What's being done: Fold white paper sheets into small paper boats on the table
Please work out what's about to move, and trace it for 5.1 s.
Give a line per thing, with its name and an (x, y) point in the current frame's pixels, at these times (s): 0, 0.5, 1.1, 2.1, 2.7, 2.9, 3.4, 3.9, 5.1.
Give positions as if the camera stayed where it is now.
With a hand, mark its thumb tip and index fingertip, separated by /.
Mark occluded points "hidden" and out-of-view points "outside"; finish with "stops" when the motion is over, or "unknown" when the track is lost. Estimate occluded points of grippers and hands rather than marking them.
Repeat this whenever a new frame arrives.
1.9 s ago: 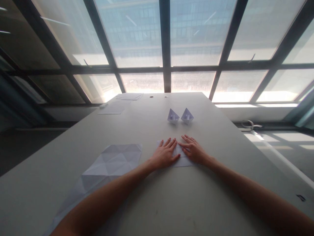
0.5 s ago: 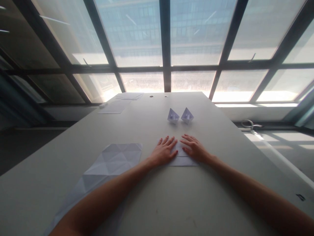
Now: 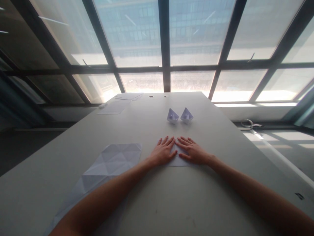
left hand: (177, 151)/(176, 139) (173, 147)/(176, 140) (170, 145)/(166, 133) (180, 155)/(182, 142) (178, 151)/(182, 146) (176, 149)/(181, 148) (178, 152)/(179, 141) (178, 152)/(179, 143) (181, 158)/(184, 146)
right hand: (180, 155)/(175, 141) (180, 153)/(175, 144) (185, 148)/(179, 142) (185, 148)/(179, 140) (183, 147)/(180, 142) (183, 147)/(179, 144) (183, 148)/(179, 143) (184, 147)/(179, 143) (188, 146)/(180, 145)

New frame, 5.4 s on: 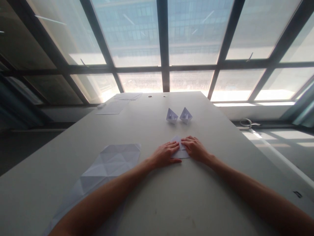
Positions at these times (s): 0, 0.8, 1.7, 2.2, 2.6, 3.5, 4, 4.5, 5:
white paper sheet being folded: (179, 149) (178, 147) (178, 147) (177, 146) (177, 147) (178, 146) (176, 143) (177, 144) (176, 137)
left hand: (182, 162)/(183, 147) (178, 149)/(181, 149) (170, 145)/(174, 142) (178, 152)/(180, 141) (178, 152)/(178, 140) (176, 151)/(178, 141) (177, 152)/(177, 142) (175, 151)/(177, 144) (168, 143)/(175, 140)
right hand: (186, 146)/(179, 145) (182, 151)/(181, 150) (184, 145)/(183, 146) (179, 151)/(175, 142) unknown

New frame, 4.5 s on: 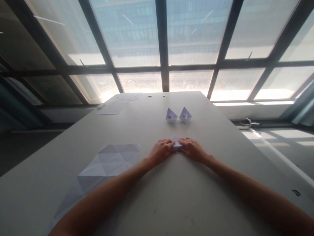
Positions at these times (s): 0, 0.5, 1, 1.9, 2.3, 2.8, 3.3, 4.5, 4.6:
white paper sheet being folded: (177, 144) (176, 137) (176, 140) stops
left hand: (175, 150)/(176, 144) (168, 142)/(175, 140) (173, 150)/(175, 141) (178, 152)/(176, 140) (177, 151)/(170, 138) (177, 152)/(177, 141) (171, 145)/(175, 139) (170, 147)/(175, 134) (170, 146)/(174, 133)
right hand: (180, 150)/(176, 143) (187, 142)/(178, 138) (183, 148)/(179, 139) (177, 150)/(179, 139) (180, 146)/(186, 136) (183, 144)/(184, 136) (182, 146)/(183, 139) (183, 143)/(182, 135) (184, 142)/(182, 136)

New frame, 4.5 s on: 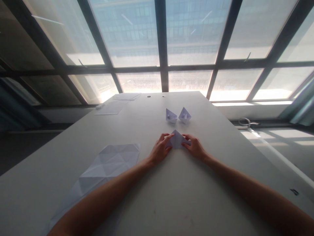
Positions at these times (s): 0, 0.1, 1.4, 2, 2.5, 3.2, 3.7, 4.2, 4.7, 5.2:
left hand: (170, 147)/(175, 135) (170, 146)/(173, 133) (169, 142)/(168, 142) (171, 144)/(172, 142) (167, 140)/(168, 140) (169, 141)/(170, 142) (170, 141)/(170, 144) (170, 144)/(170, 145) (170, 143)/(172, 143) (167, 139)/(169, 140)
right hand: (183, 143)/(181, 135) (184, 142)/(181, 136) (190, 136)/(188, 138) (190, 136)/(189, 138) (190, 137)/(188, 138) (189, 137)/(188, 139) (188, 138)/(188, 141) (188, 139)/(188, 142) (187, 139)/(187, 142) (193, 129)/(189, 131)

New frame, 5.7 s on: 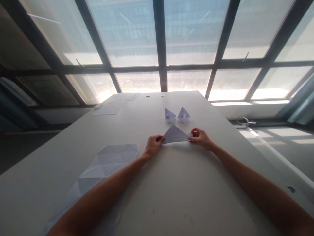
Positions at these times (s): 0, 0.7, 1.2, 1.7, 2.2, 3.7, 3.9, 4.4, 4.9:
white paper sheet being folded: (175, 134) (172, 131) (173, 132) (173, 132) (175, 133) (177, 142) (178, 144) (178, 147) (178, 148)
left hand: (165, 138)/(167, 139) (164, 136)/(164, 137) (165, 135)/(164, 137) (165, 136)/(165, 137) (166, 137)/(166, 138) (171, 148)/(175, 140) (170, 150)/(177, 143) (174, 157)/(182, 146) (176, 157)/(181, 145)
right hand: (189, 138)/(191, 135) (190, 134)/(188, 133) (186, 137)/(185, 138) (187, 137)/(186, 139) (190, 132)/(193, 129) (191, 135)/(189, 134) (191, 136)/(189, 136) (183, 142)/(180, 140) (185, 141)/(187, 133)

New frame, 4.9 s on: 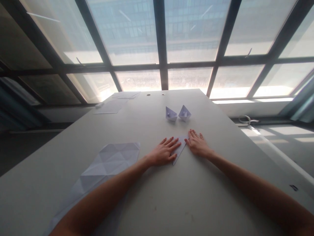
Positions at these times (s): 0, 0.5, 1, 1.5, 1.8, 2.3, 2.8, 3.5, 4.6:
left hand: (177, 156)/(182, 143) (176, 151)/(181, 143) (176, 150)/(181, 142) (176, 151)/(182, 143) (176, 152)/(182, 143) (177, 151)/(179, 140) (176, 149)/(170, 136) (177, 151)/(183, 143) (177, 149)/(181, 143)
right hand: (186, 139)/(188, 132) (188, 137)/(186, 129) (173, 160)/(176, 137) (180, 145)/(181, 133) (184, 140)/(186, 130) (182, 145)/(179, 135) (181, 144)/(181, 133) (183, 142)/(182, 133) (184, 142)/(181, 135)

